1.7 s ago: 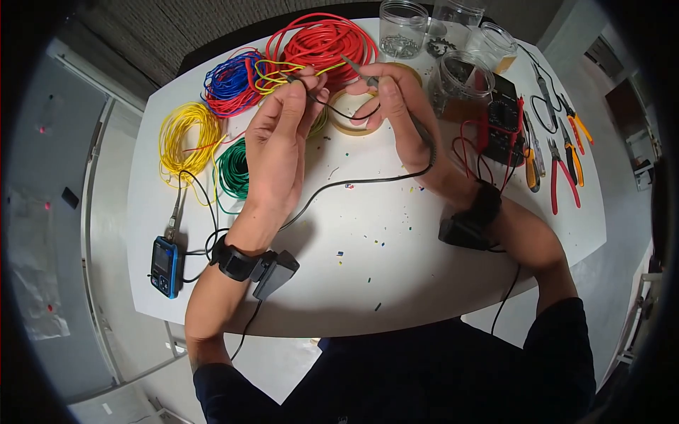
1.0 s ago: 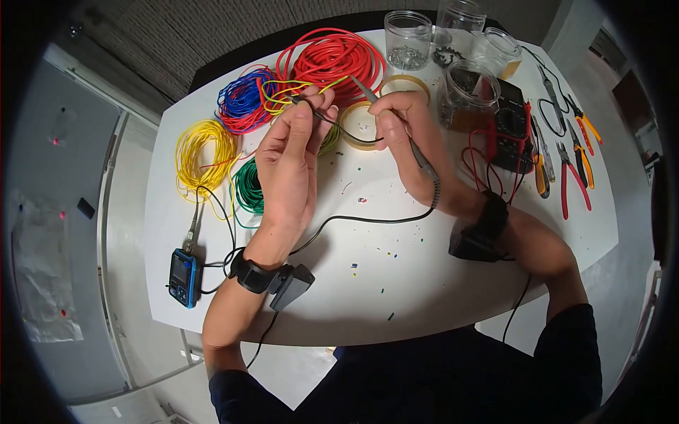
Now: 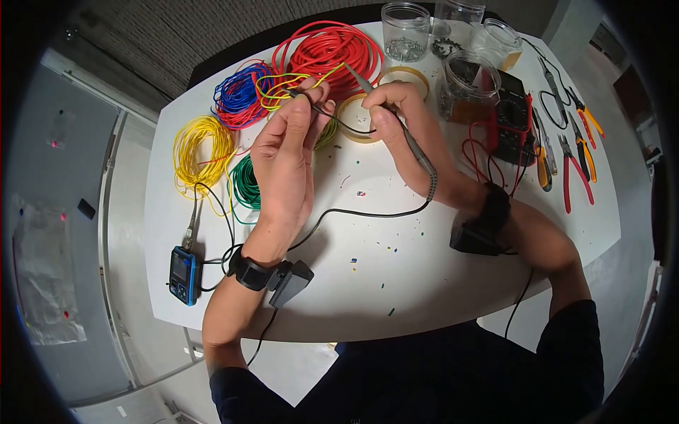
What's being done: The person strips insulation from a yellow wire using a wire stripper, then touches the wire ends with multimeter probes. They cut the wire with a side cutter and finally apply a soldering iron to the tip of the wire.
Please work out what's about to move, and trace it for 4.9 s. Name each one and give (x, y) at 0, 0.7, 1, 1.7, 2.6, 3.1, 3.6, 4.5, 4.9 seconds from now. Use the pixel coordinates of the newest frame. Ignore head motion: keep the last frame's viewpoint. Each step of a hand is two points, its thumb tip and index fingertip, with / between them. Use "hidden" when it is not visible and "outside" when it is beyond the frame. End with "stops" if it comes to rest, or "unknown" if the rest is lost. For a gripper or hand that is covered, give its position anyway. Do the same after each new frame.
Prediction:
black alligator ground clip: (296, 94) (294, 94) (310, 99) (313, 105) stops
left hand: (299, 104)/(318, 92) (298, 104)/(317, 93) (308, 106)/(333, 105) (312, 114)/(335, 116) (310, 115)/(332, 119) (307, 111)/(336, 115) (307, 115)/(331, 113) unknown

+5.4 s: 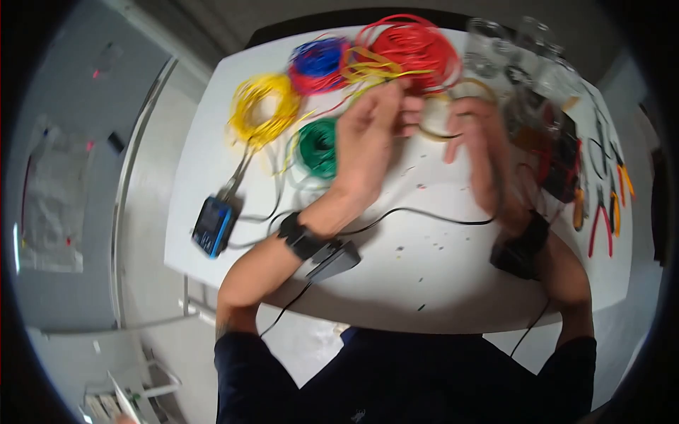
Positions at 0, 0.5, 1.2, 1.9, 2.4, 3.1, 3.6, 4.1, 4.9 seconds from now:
grey oscilloscope probe: (480, 127) (480, 120) (482, 115) (484, 113) (483, 114) (485, 113) (478, 117) (480, 119) (484, 119)
black alligator ground clip: (399, 83) hidden hidden hidden hidden hidden hidden (422, 92) (430, 104)
small loose bundle of yellow wire: (369, 66) (362, 76) (355, 75) (354, 74) (354, 73) (355, 73) (360, 77) (371, 74) (371, 74)
left hand: (390, 87)/(407, 87) (381, 81)/(408, 95) (369, 77)/(405, 102) (369, 75)/(402, 101) (371, 78)/(405, 102) (374, 80)/(410, 106) (382, 86)/(416, 108) (420, 101)/(436, 117) (431, 120)/(441, 123)
right hand: (469, 124)/(453, 108) (475, 118)/(452, 100) (473, 120)/(456, 101) (473, 122)/(455, 103) (475, 119)/(457, 99) (477, 119)/(458, 95) (472, 120)/(452, 96) (470, 119)/(452, 98) (469, 122)/(457, 106)

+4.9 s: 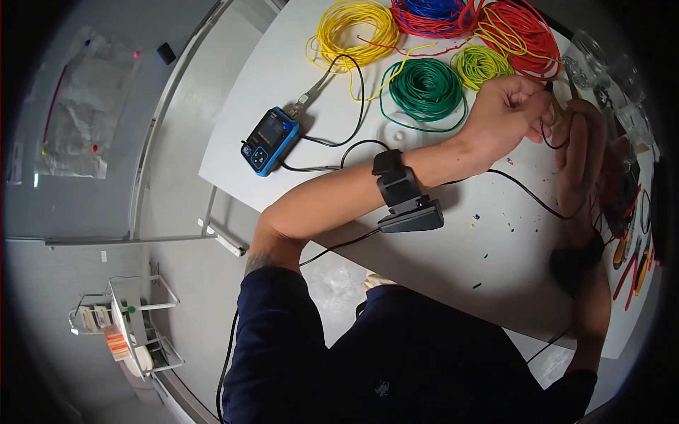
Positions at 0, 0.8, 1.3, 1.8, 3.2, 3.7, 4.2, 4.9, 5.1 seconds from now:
grey oscilloscope probe: (588, 123) (594, 142) (591, 137) (585, 134) (549, 126) (409, 87) (437, 66) (449, 54) (460, 45)
black alligator ground clip: (548, 86) (540, 101) (516, 109) (515, 116) (489, 61) (344, 62) (369, 49) (390, 39) (397, 37)
thin red wire: (421, 55) (421, 55) (421, 55) (421, 55) (421, 55) (421, 55) (389, 44) (413, 42) (422, 46)
left hand: (547, 101)/(552, 108) (547, 122)/(545, 115) (527, 129)/(530, 122) (526, 139)/(528, 131) (486, 86)/(502, 95) (351, 72)/(353, 59) (381, 58)/(372, 44) (393, 52)/(394, 34) (403, 52)/(404, 35)
right hand: (575, 119)/(566, 100) (610, 145)/(591, 108) (610, 146)/(591, 118) (596, 132)/(579, 113) (523, 155)/(523, 91) (384, 106)/(384, 69) (414, 66)/(408, 40) (429, 58)/(420, 35) (440, 45)/(433, 25)

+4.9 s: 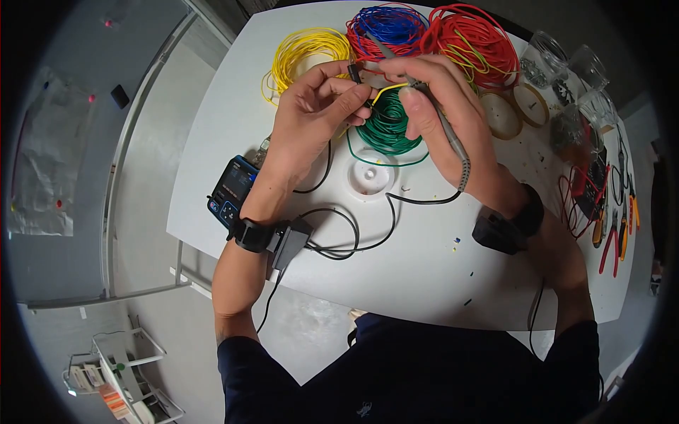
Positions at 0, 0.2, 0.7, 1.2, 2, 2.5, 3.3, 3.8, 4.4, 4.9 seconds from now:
grey oscilloscope probe: (423, 91) (434, 79) (445, 81) (450, 78) stops
black alligator ground clip: (354, 74) (362, 71) (383, 62) (374, 69) (390, 74) (398, 85) (384, 78) (377, 74) (394, 83) (393, 81)
thin red wire: (375, 72) (382, 76) (389, 67) (389, 63) (391, 62) (392, 61) (387, 62) stops
left hand: (360, 89)/(357, 68) (370, 88)/(368, 68) (397, 84)/(395, 63) (378, 77)/(395, 67) (394, 83)/(416, 93) (402, 95)/(414, 80) (387, 90)/(386, 63) (383, 86)/(401, 76) (397, 91)/(412, 101) (394, 88)/(414, 96)
right hand: (403, 97)/(391, 72) (414, 82)/(404, 59) (415, 71)/(418, 62) (422, 66)/(423, 58) (426, 68)/(423, 60) stops

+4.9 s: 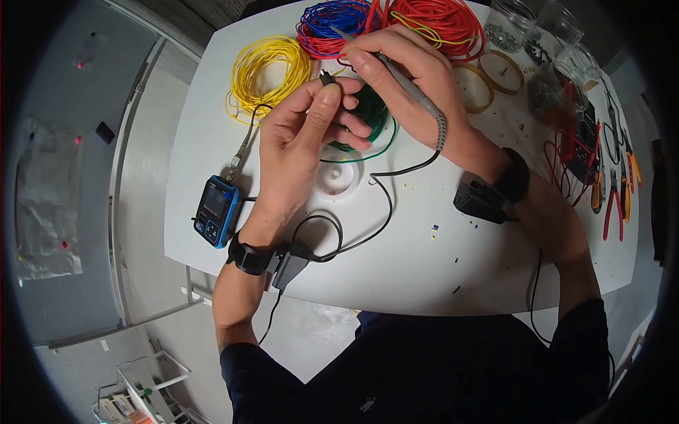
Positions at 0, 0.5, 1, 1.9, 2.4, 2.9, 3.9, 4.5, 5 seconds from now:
grey oscilloscope probe: (388, 67) (389, 68) (391, 74) (394, 77) (398, 77) (407, 84) (399, 112) (396, 111) (392, 108)
black alligator ground clip: (327, 79) (339, 84) (338, 70) (338, 73) (339, 69) (321, 70) stops
left hand: (326, 87)/(355, 89) (342, 96)/(363, 104) (337, 82)/(362, 88) (336, 85)/(363, 92) (334, 81)/(361, 89) (320, 80)/(350, 79) (319, 80)/(355, 81) (322, 80)/(357, 78) (321, 81)/(354, 74)
right hand: (359, 59)/(357, 53) (359, 63)/(355, 54) (360, 67)/(344, 53) (363, 72)/(356, 64) (367, 70)/(360, 64) (388, 71)/(376, 57) (377, 101)/(371, 98) (371, 104)/(373, 98) (366, 113)/(363, 84)

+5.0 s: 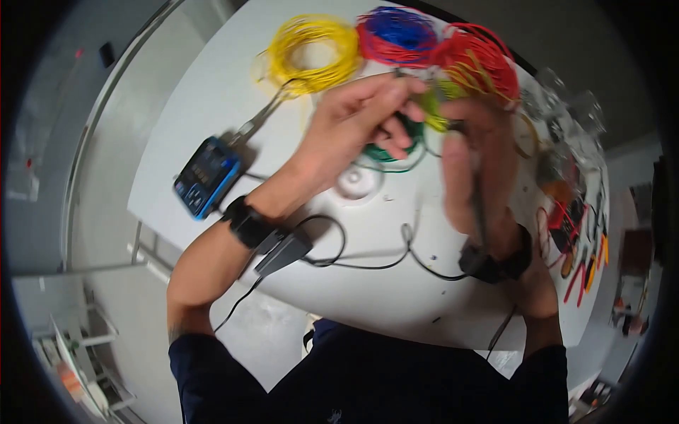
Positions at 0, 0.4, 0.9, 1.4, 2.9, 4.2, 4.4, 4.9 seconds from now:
grey oscilloscope probe: (467, 143) (473, 134) (465, 125) (464, 124) (465, 122) (462, 140) stops
black alligator ground clip: (400, 75) (395, 71) (392, 68) (390, 70) (387, 68) (380, 75) (385, 80) (392, 80)
thin red wire: (416, 70) hidden hidden hidden hidden (403, 78) (406, 82) (412, 81)
left hand: (397, 84)/(421, 91) (394, 87)/(420, 92) (391, 86)/(417, 95) (389, 87)/(415, 100) (385, 83)/(413, 92) (377, 82)/(401, 105) (379, 87)/(403, 112) (388, 87)/(413, 99)
right hand: (441, 136)/(447, 109) (455, 125)/(453, 98) (438, 124)/(445, 92) (439, 125)/(444, 92) (440, 127)/(437, 97) (440, 126)/(445, 112) (431, 128)/(447, 115) (433, 126)/(449, 110)

